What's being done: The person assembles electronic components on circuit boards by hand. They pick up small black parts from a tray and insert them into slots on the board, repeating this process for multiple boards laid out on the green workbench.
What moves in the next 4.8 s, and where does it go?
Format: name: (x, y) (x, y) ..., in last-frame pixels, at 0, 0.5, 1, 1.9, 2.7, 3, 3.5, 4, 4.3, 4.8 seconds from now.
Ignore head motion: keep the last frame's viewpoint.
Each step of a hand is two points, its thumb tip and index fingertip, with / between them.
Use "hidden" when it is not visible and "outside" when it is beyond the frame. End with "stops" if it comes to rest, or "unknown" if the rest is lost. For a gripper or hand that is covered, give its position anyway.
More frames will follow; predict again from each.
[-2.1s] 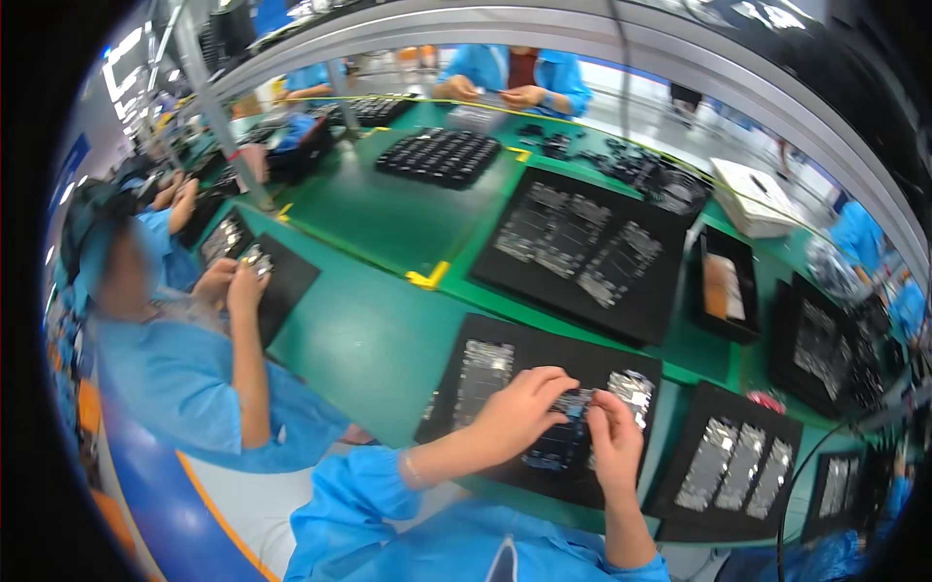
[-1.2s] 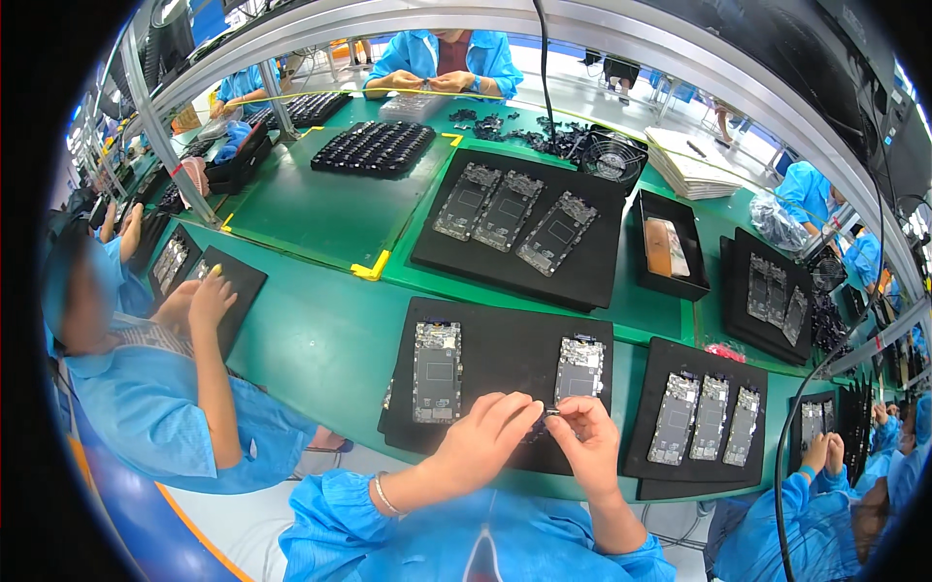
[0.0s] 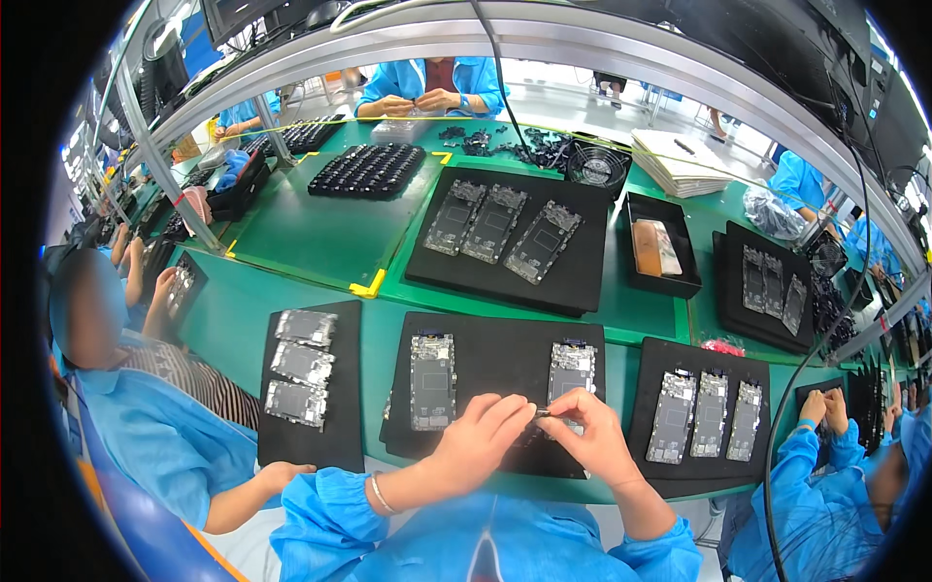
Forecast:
phone circuit board: (533, 425) (537, 421) (499, 386) (499, 386) (499, 386) (499, 386) (493, 406) (488, 412) (489, 393) (718, 438)
phone circuit board: (571, 381) (571, 381) (568, 394) (578, 424) (569, 421) (555, 390) stops
phone circuit board: (431, 381) (431, 381) (431, 381) (431, 381) (431, 381) (431, 381) (431, 381) (431, 381) (431, 381) (423, 402)
left hand: (513, 432)/(527, 408) (515, 425)/(531, 398) (571, 377)/(575, 339) (559, 429)/(576, 407) (548, 429)/(561, 408) (559, 382)/(567, 338) (485, 402)/(492, 360) (484, 405)/(491, 366) (488, 381)/(494, 336) (427, 387)/(428, 352)
right hand: (539, 423)/(550, 412) (544, 408)/(551, 400) (605, 378)/(609, 363) (589, 418)/(599, 408) (583, 412)/(582, 403) (612, 356)/(609, 357) (526, 373)/(525, 371) (512, 381)/(510, 377) (538, 351)/(536, 353) (467, 363)/(466, 364)

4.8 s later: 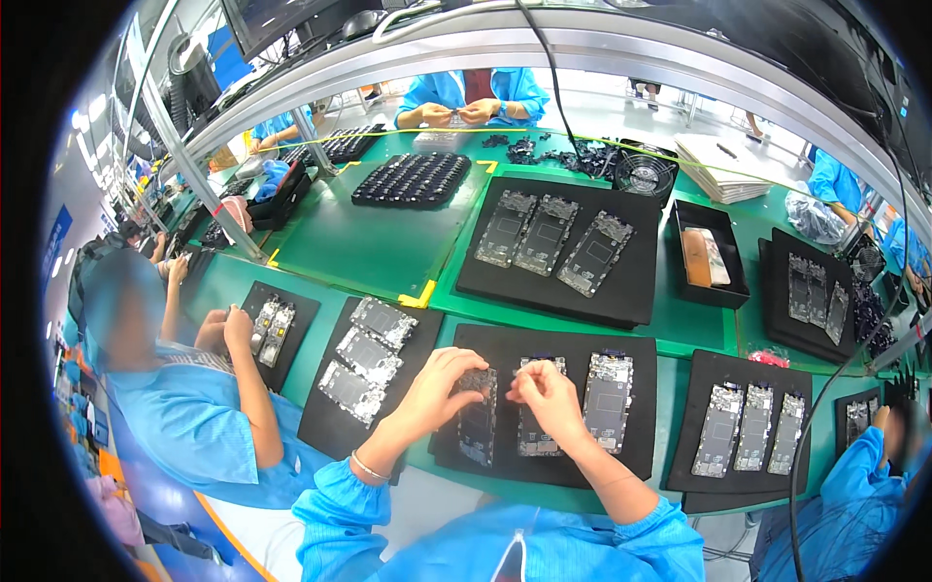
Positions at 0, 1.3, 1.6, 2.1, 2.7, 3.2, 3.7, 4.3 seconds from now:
phone circuit board: (476, 416) (729, 459) stops
black foam tray: (545, 406) (552, 403) (662, 432) (727, 441) (745, 436) stops
phone circuit board: hidden hidden (466, 398) (466, 398) (468, 402) (461, 401) (483, 419) (498, 423)
phone circuit board: hidden hidden (519, 398) (519, 398) (519, 398) (538, 400) stops
left hand: (480, 400)/(482, 366) (440, 405)/(435, 392) (558, 431)/(550, 410) (657, 487)/(660, 453) (485, 380)/(497, 337) (458, 386)/(462, 351) (473, 423)/(477, 389) (476, 440)/(487, 406)
right hand: (521, 376)/(519, 378) (641, 411)/(640, 410) (751, 430)/(748, 430) (789, 356)/(791, 355) (647, 413)/(648, 397) (512, 428)/(516, 389) (513, 408)/(509, 396) (516, 422)/(519, 414)

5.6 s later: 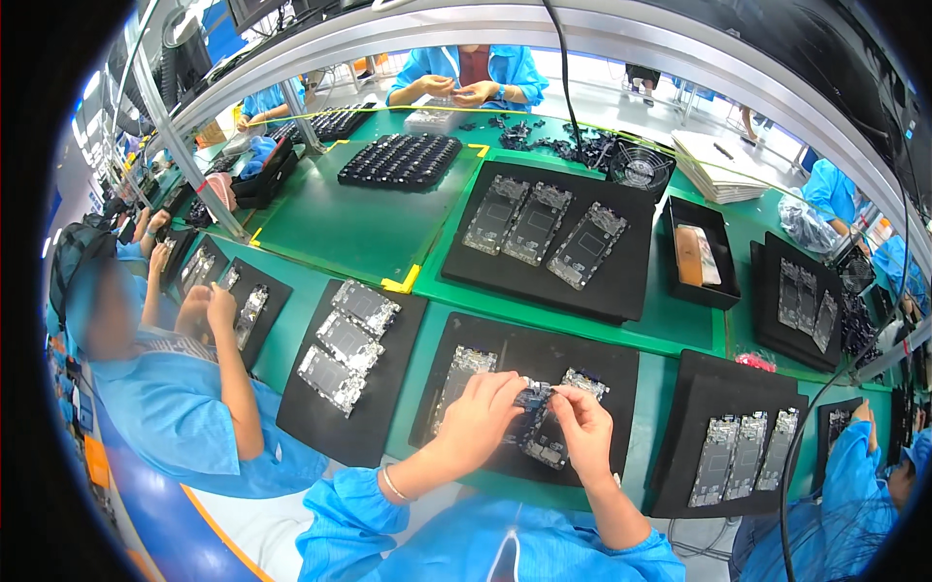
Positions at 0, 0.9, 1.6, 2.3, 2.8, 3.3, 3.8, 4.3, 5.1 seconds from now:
phone circuit board: (527, 412) (533, 421) (534, 427) (527, 420) (515, 393) stops
phone circuit board: (566, 415) (566, 415) (566, 415) (566, 415) (562, 422) (580, 431) (577, 442) (578, 448) (575, 452)
left hand: (518, 414)/(522, 383) (518, 431)/(523, 411) (516, 440)/(524, 421) (514, 430)/(524, 411) (574, 404)/(588, 366) (572, 436)/(583, 403) (564, 445)/(577, 418) (561, 451)/(573, 430) (556, 457)/(568, 441)
right hand: (553, 402)/(553, 390) (547, 421)/(553, 416) (546, 433)/(559, 422) (546, 421)/(556, 410) (616, 403)/(619, 392) (597, 426)/(604, 415) (589, 437)/(600, 430) (586, 445)/(598, 440) (578, 456)/(595, 449)

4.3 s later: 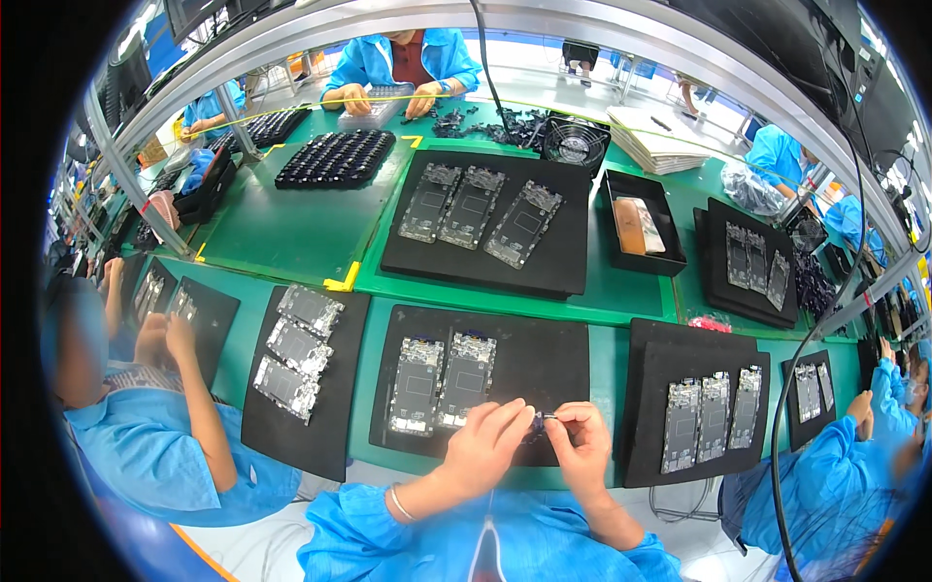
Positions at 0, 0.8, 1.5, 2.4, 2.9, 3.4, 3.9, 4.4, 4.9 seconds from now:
phone circuit board: (466, 377) (466, 377) (466, 377) (466, 377) (466, 377) (466, 377) (467, 383) (456, 413) (454, 415)
phone circuit board: (537, 428) (535, 432) (536, 439) (539, 449) (530, 441) (546, 440) (537, 399) stops
left hand: (521, 432)/(528, 410) (516, 439)/(525, 422) (511, 444)/(522, 431) (515, 452)/(531, 441) (511, 443)/(522, 427) (530, 442)/(539, 413) (475, 377)/(483, 332) (460, 402)/(461, 371) (461, 401)/(462, 372)
right hand: (545, 423)/(557, 417) (539, 435)/(555, 426) (541, 449)/(554, 436) (546, 452)/(561, 448) (553, 445)/(554, 437) (561, 424)/(561, 417) (583, 403)/(581, 401) (483, 378)/(483, 374) (483, 381)/(482, 377)

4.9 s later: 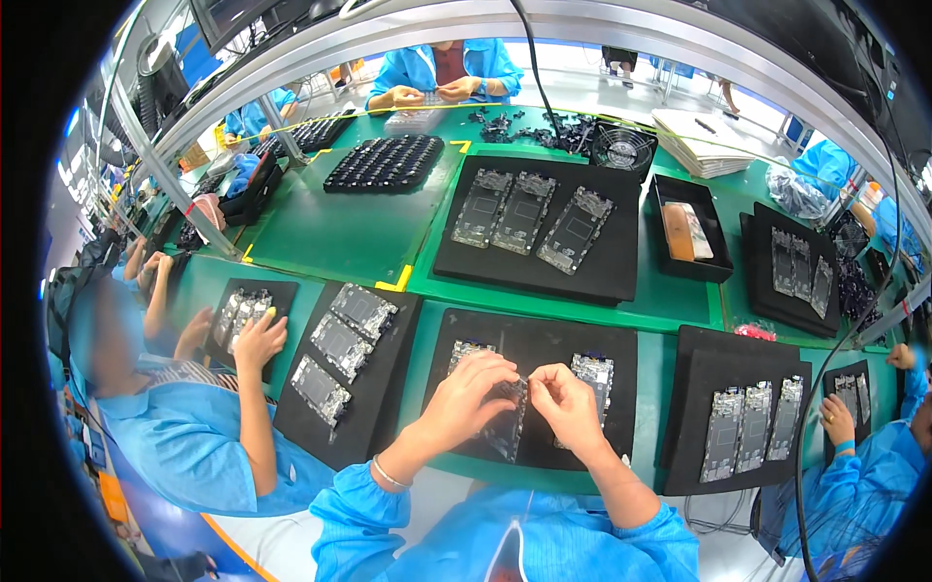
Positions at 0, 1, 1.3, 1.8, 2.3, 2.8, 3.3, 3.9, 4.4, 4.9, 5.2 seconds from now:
black foam tray: (532, 390) (532, 390) (532, 390) (532, 390) (532, 390) (532, 390) (521, 420) (731, 413) (774, 403) (779, 414) (779, 414)
phone circuit board: (463, 375) (461, 399) (447, 411) (442, 417) (475, 387) (762, 443) stops
phone circuit board: (502, 418) (791, 437) stops
left hand: (510, 405)/(513, 376) (472, 385)/(473, 345) (455, 402)/(452, 367) (454, 406)/(448, 370) (451, 378)/(449, 343) (424, 409)/(409, 384) (397, 417)/(399, 413) (666, 412)/(645, 379) (733, 421)/(702, 398) (319, 347)/(301, 332) (304, 371)/(304, 378)
right hand: (532, 385)/(531, 381) (528, 369)/(526, 373) (480, 377)/(481, 376) (477, 387)/(477, 384) (692, 324)/(694, 324) (703, 333)/(710, 333) (608, 409)/(619, 385) (795, 413)/(813, 406) (828, 425)/(832, 421) (624, 446)/(618, 425) (443, 420)/(455, 394)

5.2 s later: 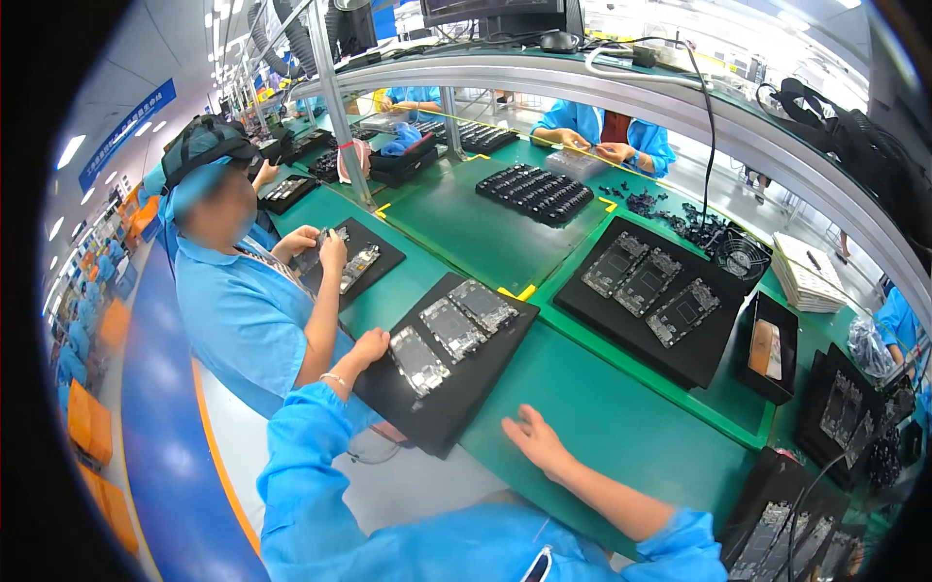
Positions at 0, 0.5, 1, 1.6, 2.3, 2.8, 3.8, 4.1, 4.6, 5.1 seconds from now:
stack of black foam trays: (444, 359) (558, 434) (610, 435) stops
phone circuit board: (482, 306) (482, 306) (564, 389) (568, 405) (582, 415) (581, 418) (572, 384) stops
phone circuit board: (453, 327) (453, 327) (453, 327) (453, 327) (453, 327) (453, 327) (615, 421) (619, 435) (624, 440) (620, 445)
left hand: (387, 331)/(382, 338) (526, 483)/(523, 497) (566, 429)/(585, 397) (573, 404)/(578, 372) (571, 426)/(578, 405) (564, 433)/(574, 415) (619, 414)/(636, 384) (614, 431)/(635, 405) (611, 436)/(631, 415) (601, 442)/(626, 423)
right hand: (504, 425)/(519, 411) (636, 418)/(635, 402) (560, 497)/(579, 468) (605, 409)/(611, 392) (586, 424)/(595, 416) (583, 431)/(593, 423) (655, 424)/(657, 411) (642, 435)/(646, 424) (632, 440)/(645, 434) (633, 444)/(644, 439)

